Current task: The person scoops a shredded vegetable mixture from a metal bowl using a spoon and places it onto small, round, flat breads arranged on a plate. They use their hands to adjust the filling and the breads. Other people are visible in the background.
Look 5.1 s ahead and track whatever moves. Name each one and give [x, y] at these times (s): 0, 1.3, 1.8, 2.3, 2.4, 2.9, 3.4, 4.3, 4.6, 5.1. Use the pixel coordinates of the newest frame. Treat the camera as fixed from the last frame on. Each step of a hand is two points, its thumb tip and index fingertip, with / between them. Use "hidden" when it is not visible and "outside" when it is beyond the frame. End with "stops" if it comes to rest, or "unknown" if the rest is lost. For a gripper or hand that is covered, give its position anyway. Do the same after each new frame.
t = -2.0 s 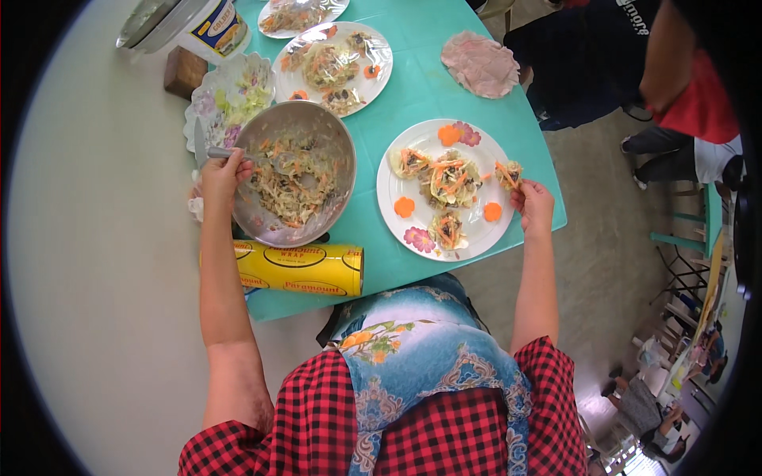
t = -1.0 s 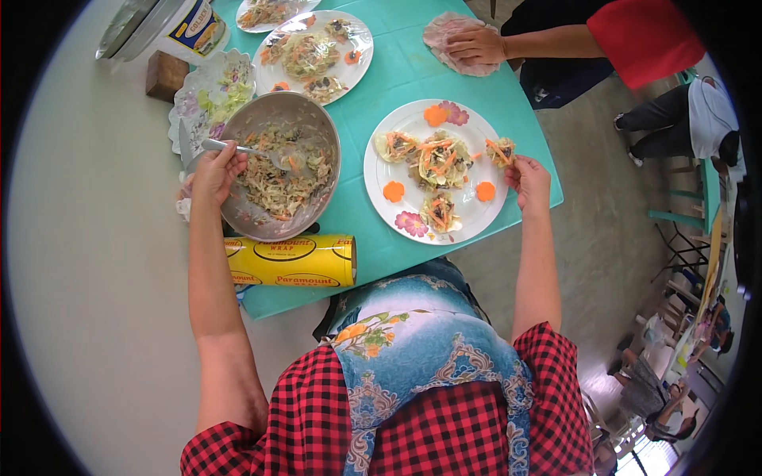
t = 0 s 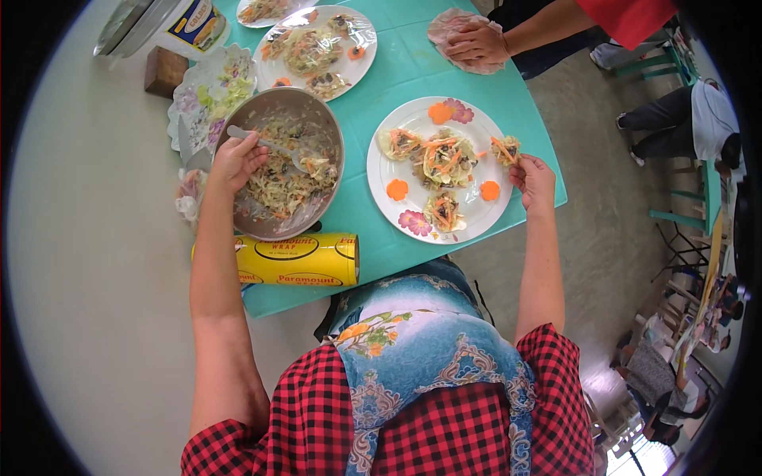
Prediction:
metal spoon: [274, 146] [451, 90] [468, 115] [477, 134] [478, 142] [482, 158] [483, 176] [470, 175] [473, 160] [446, 107]
left hand: [254, 134]/[257, 133] [439, 60]/[440, 62] [467, 94]/[465, 99] [476, 140]/[478, 141] [478, 147]/[481, 145] [482, 164]/[490, 161] [480, 179]/[489, 175] [471, 174]/[479, 172] [477, 165]/[483, 159] [422, 105]/[426, 97]

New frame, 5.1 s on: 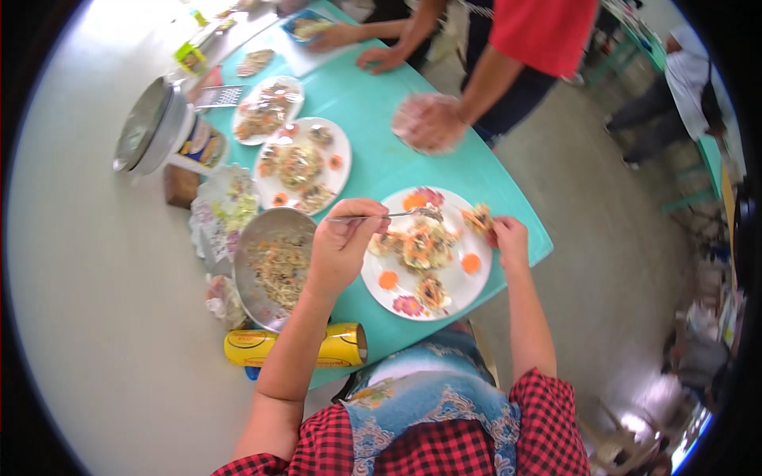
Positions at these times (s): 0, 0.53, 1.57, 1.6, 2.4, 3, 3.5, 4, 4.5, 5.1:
metal spoon: [391, 215] [227, 266] [254, 251] [254, 251] [265, 256] [269, 261] [278, 269] [286, 266] [259, 252] [411, 187]
left hand: [371, 219]/[372, 213] [216, 264]/[217, 260] [243, 245]/[245, 243] [244, 244]/[246, 243] [260, 248]/[261, 247] [259, 251]/[261, 251] [262, 263]/[264, 261] [264, 260]/[269, 260] [235, 246]/[240, 245] [391, 164]/[397, 161]

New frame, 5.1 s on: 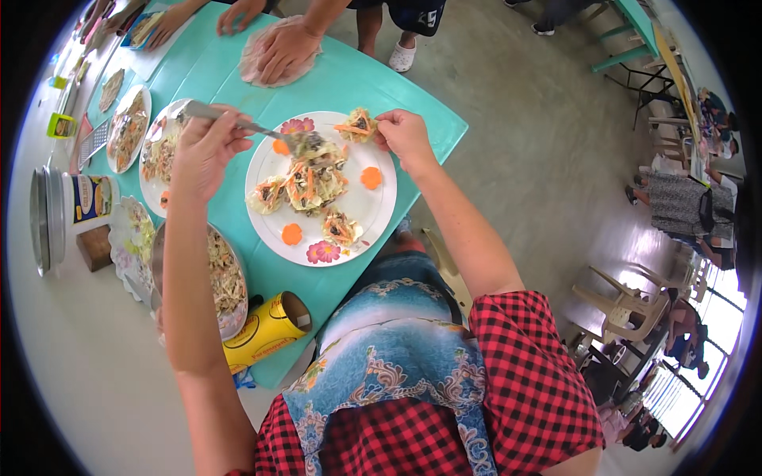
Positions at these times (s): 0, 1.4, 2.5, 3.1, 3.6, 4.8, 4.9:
metal spoon: [258, 129] [325, 143] [333, 183] [332, 188] [312, 168] [309, 154] [260, 159]
left hand: [224, 117]/[232, 110] [327, 149]/[331, 144] [313, 203]/[331, 189] [314, 210]/[330, 198] [302, 180]/[319, 167] [294, 171]/[302, 162] [245, 171]/[248, 160]

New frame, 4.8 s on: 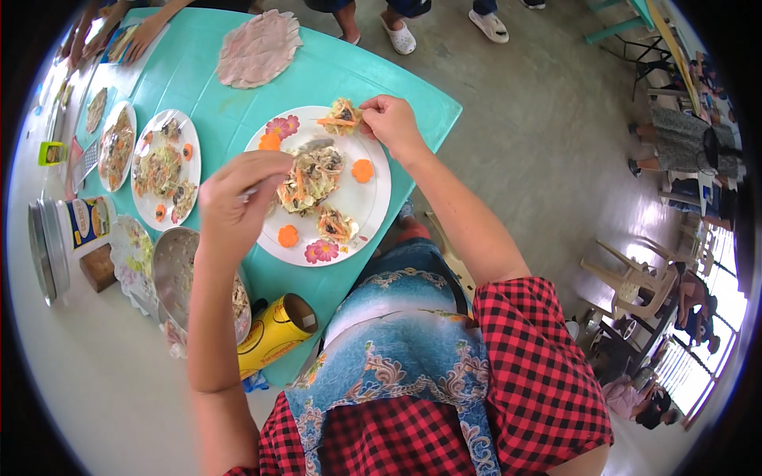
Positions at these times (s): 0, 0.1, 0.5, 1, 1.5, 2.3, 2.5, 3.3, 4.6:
metal spoon: [289, 157] [239, 169] [296, 215] [341, 179] [333, 191] [335, 184] [337, 182] [344, 201] [342, 213]
small lettuce cup with vegetable filling: [342, 117] [341, 116] [334, 121] [335, 123] [335, 124] [335, 124] [335, 124] [329, 133] [328, 137]
left hand: [277, 177]/[283, 167] [225, 184]/[226, 172] [289, 229]/[285, 217] [345, 201]/[338, 189] [344, 211]/[338, 198] [345, 201]/[337, 189] [351, 197]/[343, 186] [359, 219]/[354, 210] [354, 230]/[350, 221]
right hand: [364, 112]/[359, 110] [365, 113]/[360, 111] [361, 114]/[356, 115] [360, 115]/[356, 118] [360, 115]/[355, 116] [358, 116]/[353, 118] [359, 115]/[354, 117] [352, 118]/[350, 119] [352, 124]/[350, 125]

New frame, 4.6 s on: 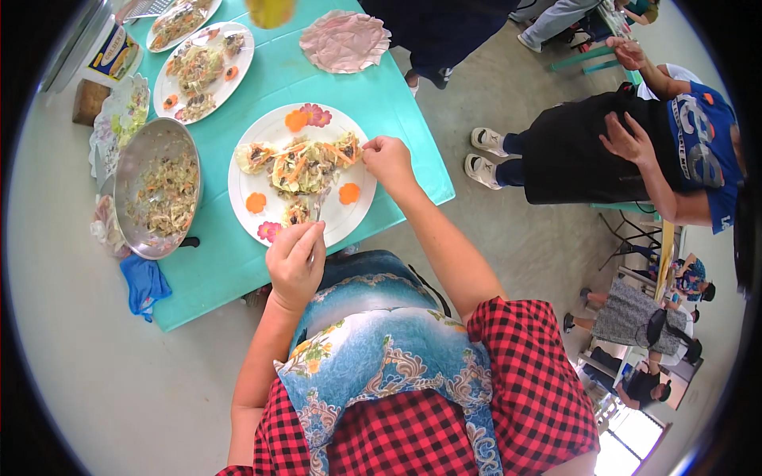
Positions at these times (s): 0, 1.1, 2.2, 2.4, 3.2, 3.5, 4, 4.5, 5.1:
metal spoon: [318, 214] [323, 214] [326, 254] [334, 247] [368, 208] [363, 206] [361, 201] [358, 219] [359, 210]
left hand: [316, 234]/[320, 224] [321, 233]/[326, 223] [315, 297]/[327, 289] [285, 288]/[295, 282] [112, 227]/[91, 210] [108, 226]/[88, 208] [104, 225]/[84, 212] [101, 224]/[81, 212] [97, 226]/[79, 214]
right hand: [366, 153]/[364, 153] [375, 147]/[372, 143] [329, 254]/[311, 256] [329, 250]/[317, 256] [373, 225]/[379, 230] [368, 220]/[372, 225] [368, 217]/[373, 222] [365, 233]/[372, 234] [363, 222]/[370, 223]

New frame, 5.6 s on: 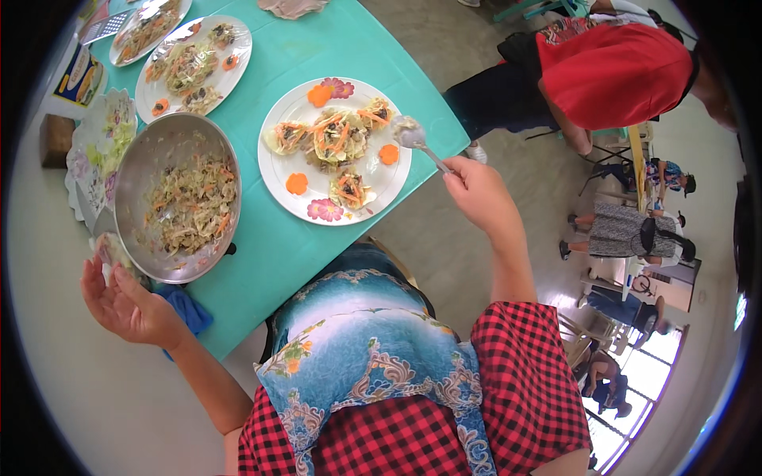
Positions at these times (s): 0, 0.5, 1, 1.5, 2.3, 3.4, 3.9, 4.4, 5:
metal spoon: [432, 156] [346, 190] [405, 144] [363, 195] [431, 66] [374, 84] [387, 87] [399, 85] [403, 105]
left hand: [115, 270]/[86, 270] [115, 291]/[93, 286] [126, 276]/[101, 268] [147, 263]/[117, 257] [153, 224]/[129, 205] [316, 160]/[313, 149] [315, 148]/[313, 136] [311, 137]/[312, 131] [312, 132]/[310, 131]
right hand: [448, 175]/[443, 168] [389, 191]/[380, 182] [433, 167]/[418, 153] [389, 229]/[374, 218] [463, 90]/[446, 78] [386, 81]/[375, 87] [388, 81]/[380, 90] [407, 79]/[395, 87] [403, 108]/[398, 111]

